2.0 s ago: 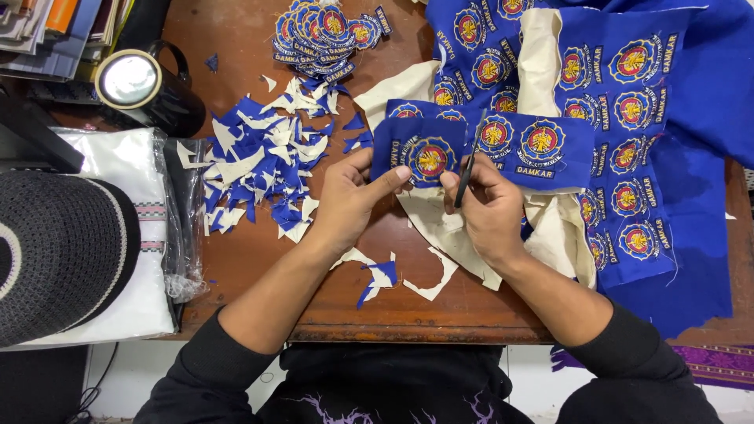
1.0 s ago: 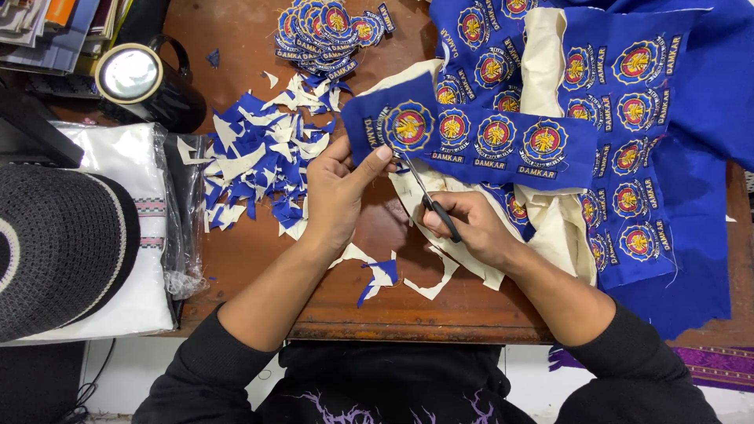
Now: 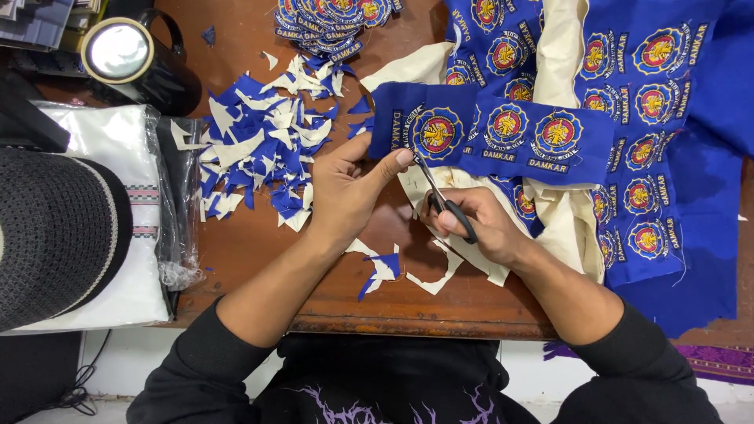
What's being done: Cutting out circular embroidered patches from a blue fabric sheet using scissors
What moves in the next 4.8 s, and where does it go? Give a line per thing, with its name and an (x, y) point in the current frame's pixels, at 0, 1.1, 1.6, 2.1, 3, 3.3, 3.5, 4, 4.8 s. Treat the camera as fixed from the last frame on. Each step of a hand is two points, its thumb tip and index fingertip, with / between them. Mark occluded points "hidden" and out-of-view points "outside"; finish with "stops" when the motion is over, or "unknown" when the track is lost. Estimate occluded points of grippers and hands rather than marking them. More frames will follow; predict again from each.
left hand: (412, 148)/(407, 143) (408, 149)/(402, 142) (407, 150)/(403, 141) (406, 151)/(402, 139) (404, 148)/(403, 150) (401, 148)/(402, 157) stops

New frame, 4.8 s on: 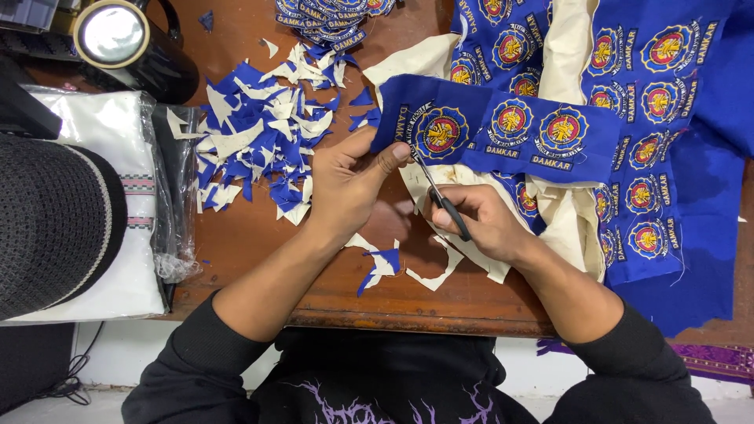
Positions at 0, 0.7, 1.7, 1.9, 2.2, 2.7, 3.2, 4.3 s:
blue fabric square with one embroidered patch: (432, 125) (416, 112) (437, 128) (437, 128) (437, 129) (437, 128) (435, 129) (438, 134)
left hand: (404, 147)/(403, 155) (400, 131)/(400, 136) (402, 148)/(402, 138) (404, 147)/(404, 137) (405, 149)/(406, 143) (399, 148)/(401, 147) (403, 143)/(405, 137) (400, 145)/(400, 132)

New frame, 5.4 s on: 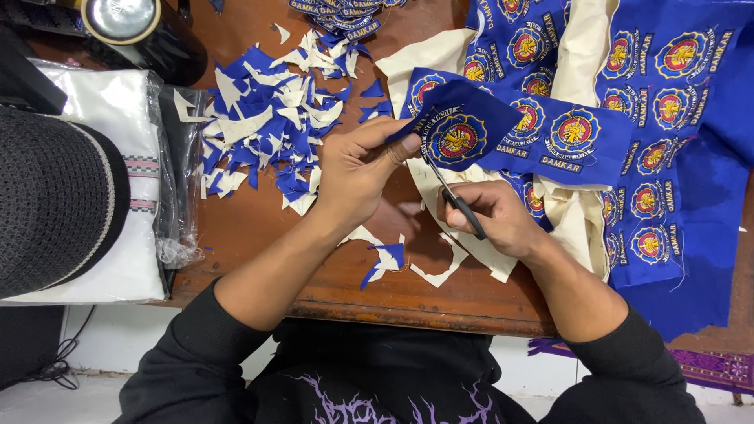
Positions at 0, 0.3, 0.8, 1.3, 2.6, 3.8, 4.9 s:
black-handled scissors: (449, 193) (448, 192) (441, 195) (434, 202) (545, 117) (512, 134) (513, 134)
blue fabric square with one embroidered patch: (455, 128) (452, 127) (451, 130) (444, 116) (438, 133) (433, 171) (431, 166)
left hand: (416, 138)/(421, 127) (414, 135)/(422, 124) (417, 133)/(421, 118) (409, 123)/(410, 111) (449, 165)/(439, 137) (458, 181)/(450, 160) (463, 171)/(451, 158)
right hand: (445, 217)/(455, 231) (443, 216)/(455, 231) (431, 214)/(444, 235) (428, 224)/(444, 235) (473, 172)/(516, 146) (461, 175)/(496, 151) (477, 167)/(499, 149)

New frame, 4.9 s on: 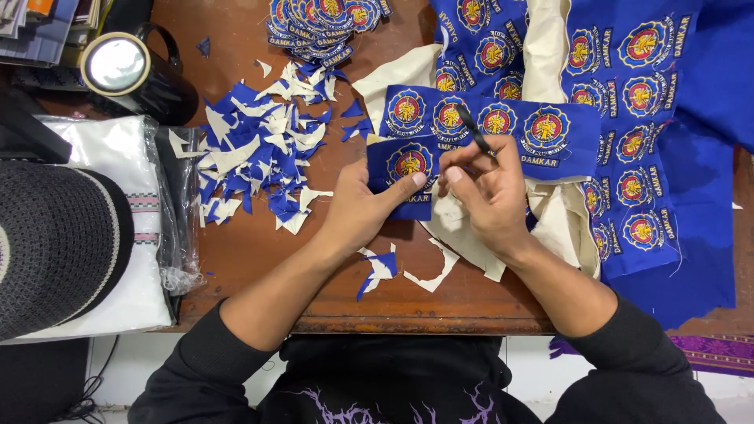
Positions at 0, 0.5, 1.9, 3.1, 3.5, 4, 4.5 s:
black-handled scissors: (477, 137) (459, 135) (452, 163) (450, 209) (450, 211) (451, 209) (444, 208)
blue fabric square with one embroidered patch: (404, 174) (401, 185) (386, 168) (397, 175) (402, 184) (400, 182) (397, 180)
left hand: (432, 176)/(423, 165) (444, 180)/(431, 178) (416, 145)/(412, 154) (420, 186)/(419, 176) (420, 190)/(416, 176) (415, 187)/(413, 176) (417, 185)/(413, 170)
right hand: (448, 171)/(466, 152) (426, 186)/(459, 162) (434, 180)/(437, 157) (463, 244)/(437, 228) (469, 246)/(440, 233) (474, 236)/(438, 238) (458, 234)/(430, 228)

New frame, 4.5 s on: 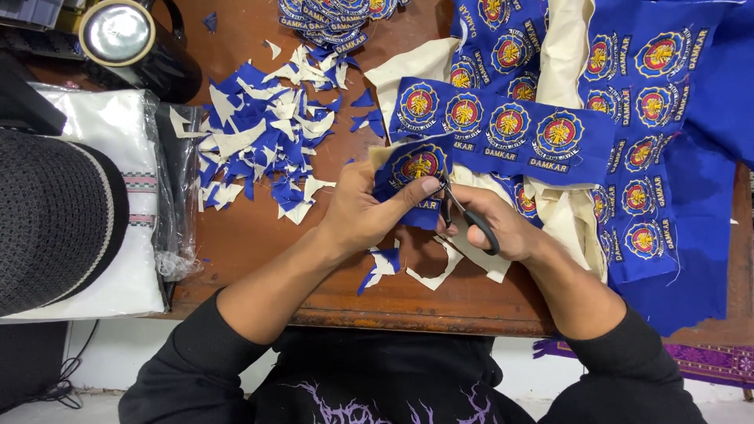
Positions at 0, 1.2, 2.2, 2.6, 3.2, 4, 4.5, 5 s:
left hand: (434, 182)/(431, 167) (434, 190)/(426, 164) (435, 191)/(427, 168) (436, 194)/(428, 172) (430, 195)/(426, 188) (426, 191)/(428, 186) (425, 192)/(427, 191) (432, 180)/(426, 172)
right hand: (472, 236)/(440, 227) (483, 230)/(433, 222) (464, 240)/(445, 232) (454, 234)/(434, 234) (459, 235)/(430, 235) (459, 237)/(430, 229) (452, 237)/(431, 236) (451, 236)/(430, 235)

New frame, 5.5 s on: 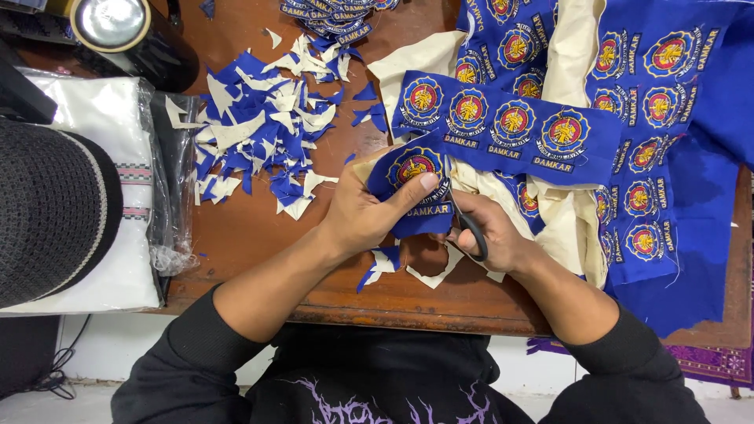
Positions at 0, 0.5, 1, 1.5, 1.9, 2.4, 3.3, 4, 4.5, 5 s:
left hand: (439, 180)/(431, 170) (444, 184)/(434, 170) (434, 172)/(424, 154) (433, 170)/(427, 156) (436, 175)/(431, 159) (434, 175)/(432, 160) (435, 177)/(433, 162) (436, 177)/(433, 166) (437, 180)/(435, 166) (440, 184)/(435, 179)

